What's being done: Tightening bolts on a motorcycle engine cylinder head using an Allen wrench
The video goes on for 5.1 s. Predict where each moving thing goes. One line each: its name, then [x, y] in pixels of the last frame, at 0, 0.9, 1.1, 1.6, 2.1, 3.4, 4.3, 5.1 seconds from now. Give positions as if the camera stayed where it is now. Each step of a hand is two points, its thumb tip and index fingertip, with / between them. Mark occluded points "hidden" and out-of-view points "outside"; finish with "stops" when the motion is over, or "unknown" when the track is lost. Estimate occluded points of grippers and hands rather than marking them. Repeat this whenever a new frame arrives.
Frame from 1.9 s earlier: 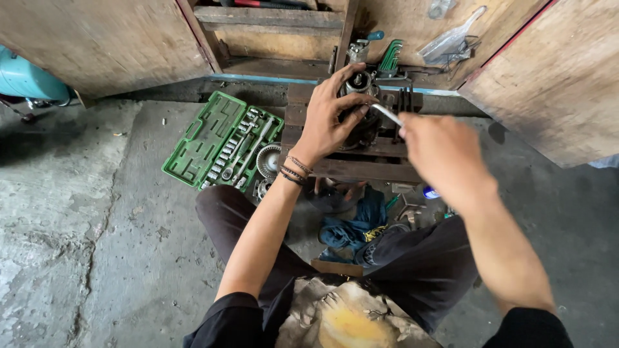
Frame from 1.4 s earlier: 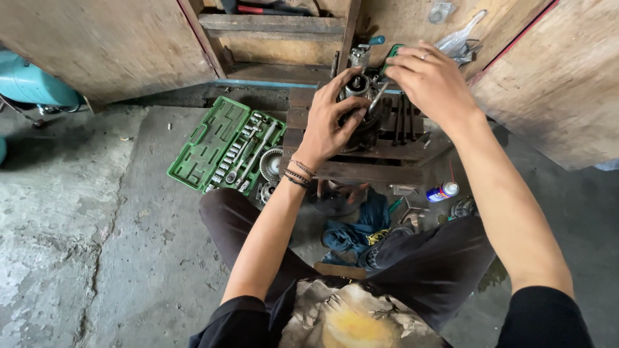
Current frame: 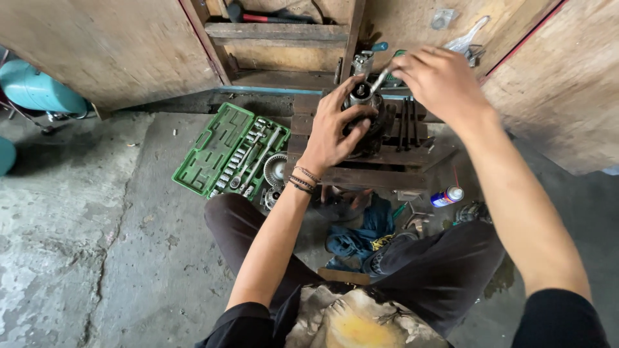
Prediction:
silver L-shaped Allen wrench: [382, 78] [396, 129] [397, 130] [390, 131] [381, 133] [399, 121] [375, 84] [400, 113]
left hand: [367, 124]/[376, 114] [371, 136]/[366, 117] stops
right hand: [398, 67]/[396, 60] [414, 150]/[411, 144] [412, 150]/[407, 145] [403, 153]/[403, 154] [386, 157]/[396, 162] [420, 130]/[416, 124] [380, 71]/[369, 65] [424, 131]/[418, 121]

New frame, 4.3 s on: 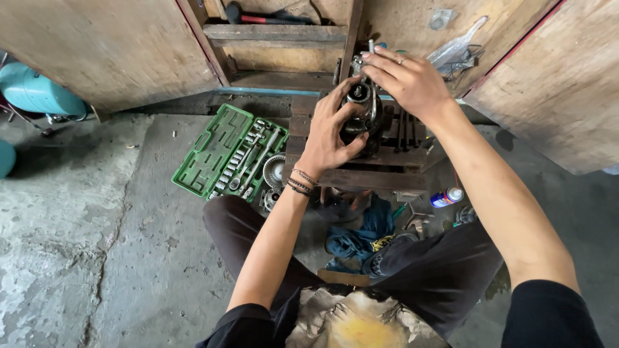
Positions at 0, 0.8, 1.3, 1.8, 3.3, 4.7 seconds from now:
silver L-shaped Allen wrench: [373, 85] [399, 114] [397, 126] [394, 129] [389, 136] [384, 138]
left hand: [365, 139]/[364, 116] [367, 141]/[365, 118] [367, 141]/[364, 118] [367, 141]/[364, 120] [373, 138]/[386, 114] [374, 138]/[389, 115]
right hand: [378, 73]/[367, 66] [423, 132]/[416, 122] [417, 145]/[415, 144] [415, 149]/[416, 153] [398, 157]/[408, 166] [386, 159]/[391, 154]

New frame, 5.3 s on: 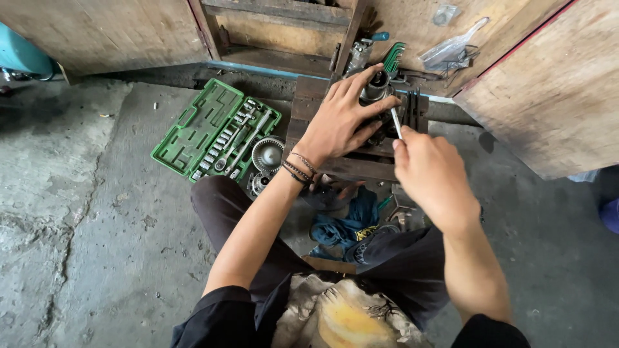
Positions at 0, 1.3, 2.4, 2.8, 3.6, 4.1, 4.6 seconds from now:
silver L-shaped Allen wrench: [397, 124] [386, 75] [414, 112] [404, 116] [390, 120] [392, 121] [408, 92]
left hand: [373, 125]/[396, 94] [375, 124]/[384, 85] [385, 117]/[373, 70] [385, 115]/[374, 71] [386, 116]/[373, 73] [388, 116]/[375, 73] [383, 116]/[372, 73]
right hand: [402, 146]/[402, 146] [390, 52]/[381, 44] [425, 134]/[425, 131] [417, 135]/[413, 134] [399, 148]/[402, 144] [398, 148]/[404, 144] [432, 88]/[429, 79]

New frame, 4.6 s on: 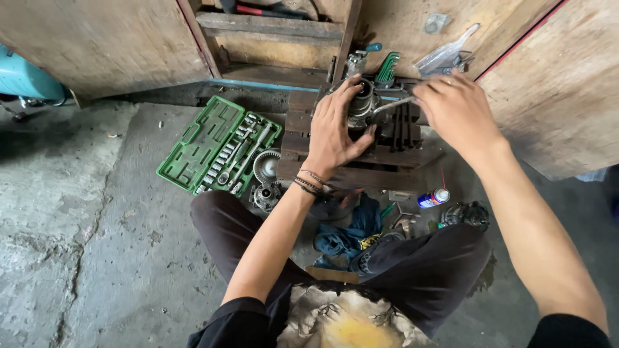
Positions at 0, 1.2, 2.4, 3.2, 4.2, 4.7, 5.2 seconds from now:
silver L-shaped Allen wrench: [397, 102] [395, 73] [396, 126] [369, 141] [384, 125] [377, 124] [388, 127]
left hand: [373, 127]/[358, 87] [375, 125]/[359, 86] [378, 125]/[361, 85] [379, 126]/[362, 85] [376, 125]/[369, 95] stops
right hand: [419, 98]/[416, 89] [383, 54]/[379, 47] [412, 147]/[415, 145] [384, 165]/[386, 160] [399, 162]/[391, 124] [384, 172]/[383, 129] [410, 151]/[396, 124]

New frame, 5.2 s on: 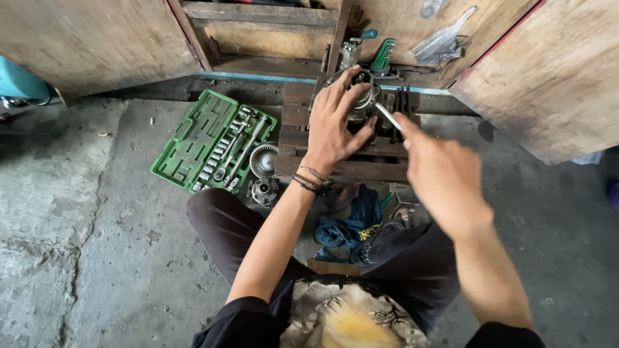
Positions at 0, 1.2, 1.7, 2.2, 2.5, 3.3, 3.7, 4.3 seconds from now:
silver L-shaped Allen wrench: [391, 119] [371, 75] [370, 79] [374, 79] [402, 34] [393, 114] [391, 120] [381, 120]
right hand: [415, 143]/[399, 115] [372, 57]/[367, 46] [369, 55]/[374, 51] [373, 56]/[380, 45] [417, 1]/[416, 12] [402, 132]/[417, 149] [399, 139]/[413, 151] [388, 141]/[398, 152]

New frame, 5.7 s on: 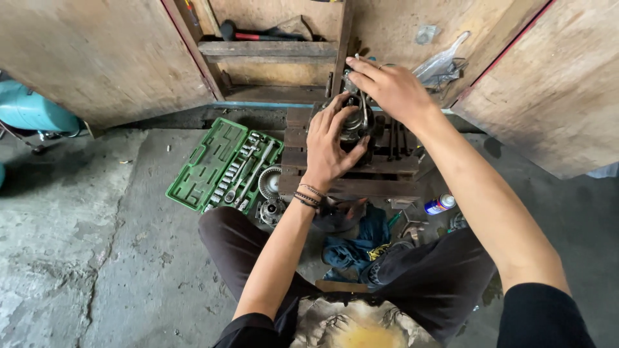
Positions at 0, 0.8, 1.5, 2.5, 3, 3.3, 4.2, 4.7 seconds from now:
silver L-shaped Allen wrench: [364, 100] [391, 100] [389, 135] [370, 101] [364, 97] [367, 100] [385, 93] [397, 129]
right hand: [365, 80]/[351, 71] [410, 110]/[418, 123] [407, 152]/[406, 157] [380, 84]/[367, 59] [359, 79]/[359, 58] [387, 92]/[370, 57] [410, 105]/[422, 124] [420, 141]/[426, 154]

